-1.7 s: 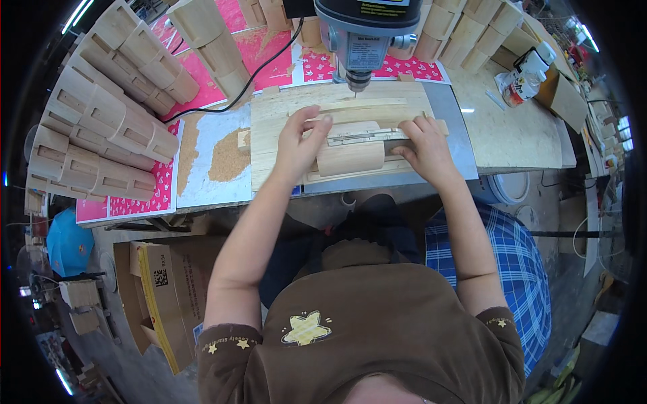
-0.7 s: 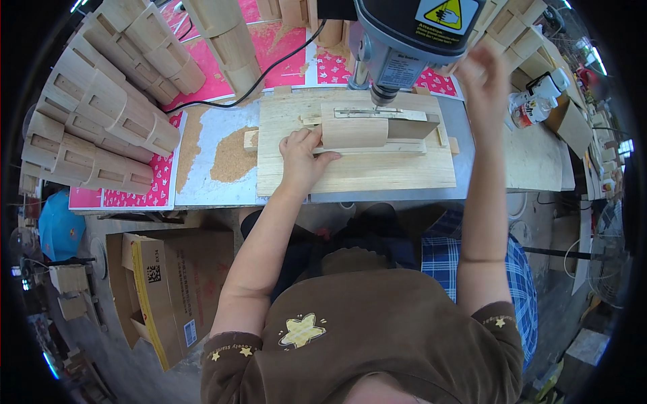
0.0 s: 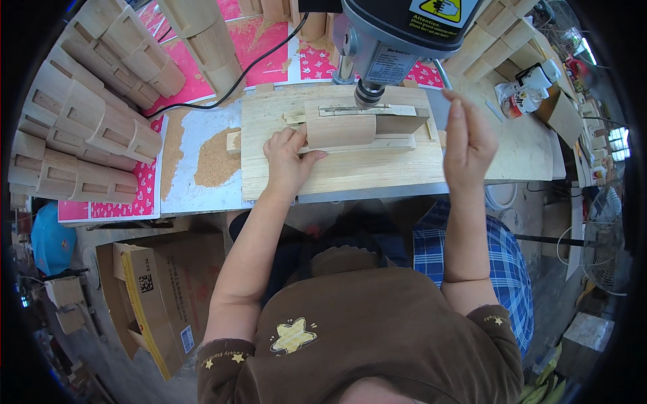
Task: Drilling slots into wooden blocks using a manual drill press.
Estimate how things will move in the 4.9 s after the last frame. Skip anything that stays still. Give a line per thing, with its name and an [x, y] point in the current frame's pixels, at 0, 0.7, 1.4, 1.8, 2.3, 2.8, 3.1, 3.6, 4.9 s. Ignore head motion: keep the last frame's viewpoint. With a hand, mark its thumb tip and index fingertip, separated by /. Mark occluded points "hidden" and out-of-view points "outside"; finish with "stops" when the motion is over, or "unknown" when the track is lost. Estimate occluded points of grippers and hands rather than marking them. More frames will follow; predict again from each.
slotted wooden cylinder block: [341, 123] [361, 120] [363, 123] [358, 121] [357, 123] [280, 164] [305, 169] [352, 131] [339, 122]
wooden jig with metal guide: [387, 126] [405, 124] [404, 125] [403, 125] [400, 128] [373, 154] [370, 161] [395, 134] [384, 126]
drill press feed handle: [443, 76] [437, 80] [431, 84] [461, 30] [430, 54] [430, 54] [430, 54] [430, 54] [434, 83]
left hand: [323, 157]/[312, 127] [341, 150]/[332, 131] [341, 153]/[333, 124] [341, 152]/[333, 125] [338, 151]/[328, 127] [255, 162]/[255, 168] [284, 157]/[281, 172] [340, 175]/[320, 135] [323, 156]/[310, 124]
right hand: [451, 103]/[445, 97] outside [422, 112]/[415, 110] outside/[464, 6] [409, 122]/[414, 111] [408, 147]/[414, 132] [403, 153]/[409, 138] [402, 138]/[405, 116] [423, 113]/[420, 109]

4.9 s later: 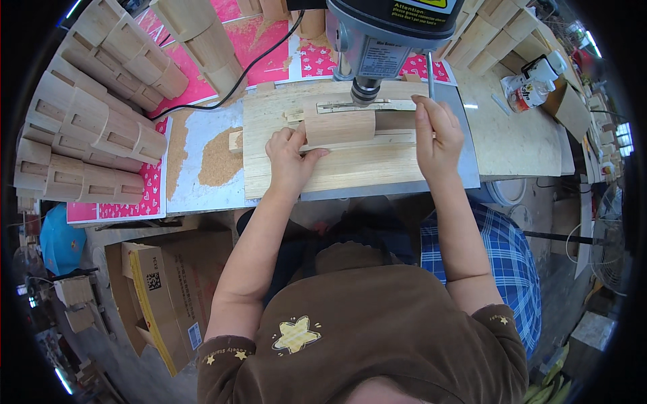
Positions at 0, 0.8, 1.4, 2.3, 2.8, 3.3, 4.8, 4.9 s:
slotted wooden cylinder block: [340, 119] [364, 117] [362, 118] [359, 118] [277, 170] [351, 153] [342, 118] [341, 118]
wooden jig with metal guide: [385, 122] [407, 120] [405, 122] [401, 119] [367, 157] [392, 155] [387, 121] [386, 121]
drill press feed handle: [430, 76] [455, 18] [431, 78] hidden hidden hidden [442, 70] [433, 74]
left hand: [324, 153]/[311, 122] [344, 150]/[333, 122] [344, 151]/[333, 124] [344, 145]/[329, 123] [253, 165]/[256, 179] [330, 157]/[323, 162] [325, 153]/[311, 123] [326, 153]/[310, 122]
right hand: [421, 107]/[418, 103] outside [430, 106]/[424, 102] [411, 111]/[411, 99] [395, 145]/[400, 125] [398, 156]/[402, 133] [451, 98]/[444, 93] [430, 109]/[424, 97]

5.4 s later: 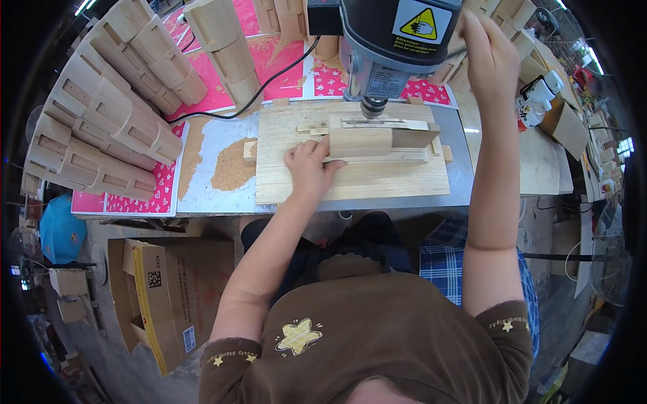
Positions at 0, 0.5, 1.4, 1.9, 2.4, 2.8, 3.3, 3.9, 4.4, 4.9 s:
slotted wooden cylinder block: [360, 134] [371, 136] [368, 134] [321, 147] [298, 174] [211, 126] [186, 101] [190, 112] [188, 120] [177, 106]
wooden jig with metal guide: [400, 139] [410, 139] [409, 138] [387, 143] [369, 170] [373, 171] [371, 171] stops
drill press feed handle: [457, 53] [440, 84] [426, 75] [420, 71] hidden hidden hidden hidden hidden hidden
left hand: [342, 165]/[331, 137] [352, 162]/[342, 137] [350, 163]/[340, 137] [306, 168]/[297, 155] [278, 163]/[273, 178] [212, 138]/[194, 128] [178, 91]/[178, 90] [180, 108]/[179, 106] [185, 107]/[179, 107] [177, 105]/[175, 102]
right hand: [467, 20]/[465, 32] [458, 98]/[450, 100] [449, 20]/[442, 19] [410, 138]/[414, 124] [393, 164]/[399, 143] [398, 166]/[405, 146] stops

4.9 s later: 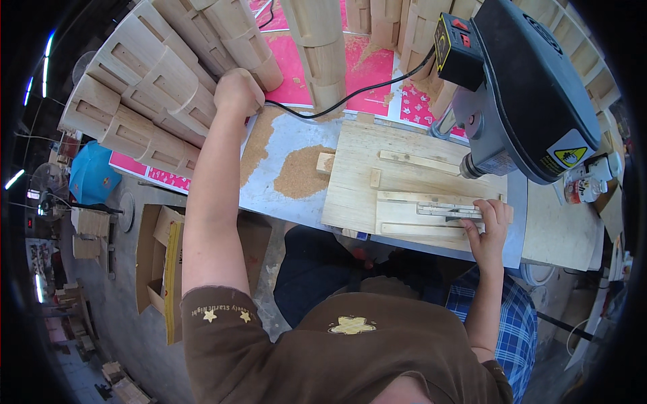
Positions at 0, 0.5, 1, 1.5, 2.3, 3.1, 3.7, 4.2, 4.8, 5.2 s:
slotted wooden cylinder block: [247, 91] [256, 101] [249, 95] [251, 94] [251, 105] [246, 95] [231, 91] [245, 101] stops
wooden jig with metal guide: [439, 216] [440, 216] [438, 217] [439, 216] [454, 233] [454, 233] [454, 233] [454, 233] [444, 223] [447, 230]
slotted wooden cylinder block: [313, 19] [313, 19] [313, 19] [313, 19] [313, 19] [313, 19] [313, 19] [312, 12] [329, 94] [385, 234]
left hand: [248, 90]/[245, 85] [249, 92]/[249, 89] [244, 91]/[244, 87] [241, 87]/[243, 84] [252, 100]/[254, 98] [258, 103]/[253, 96] [265, 82]/[255, 81] [336, 38]/[292, 18] [323, 128]/[280, 61] [355, 246]/[364, 191]
right hand: [465, 221]/[477, 203] [466, 221]/[479, 204] [466, 221]/[477, 204] [463, 220]/[477, 203] [302, 156]/[301, 137] [290, 88]/[293, 85] [295, 162]/[299, 147] [460, 266]/[462, 245] [472, 220]/[479, 203] [476, 226]/[483, 213]

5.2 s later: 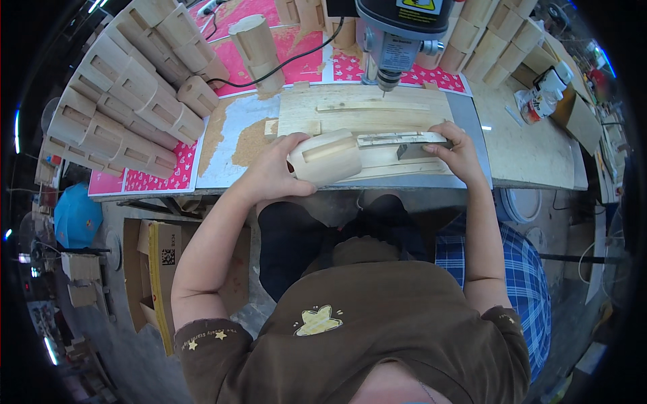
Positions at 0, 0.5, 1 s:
wooden jig with metal guide: [394, 154] [412, 153] [404, 117]
slotted wooden cylinder block: [326, 159] [373, 148] [366, 113]
left hand: [308, 187]/[306, 137] [355, 162]/[333, 120] [359, 151]/[340, 118]
right hand: [426, 149]/[429, 135] [425, 154]/[428, 137] [416, 117]/[420, 99]

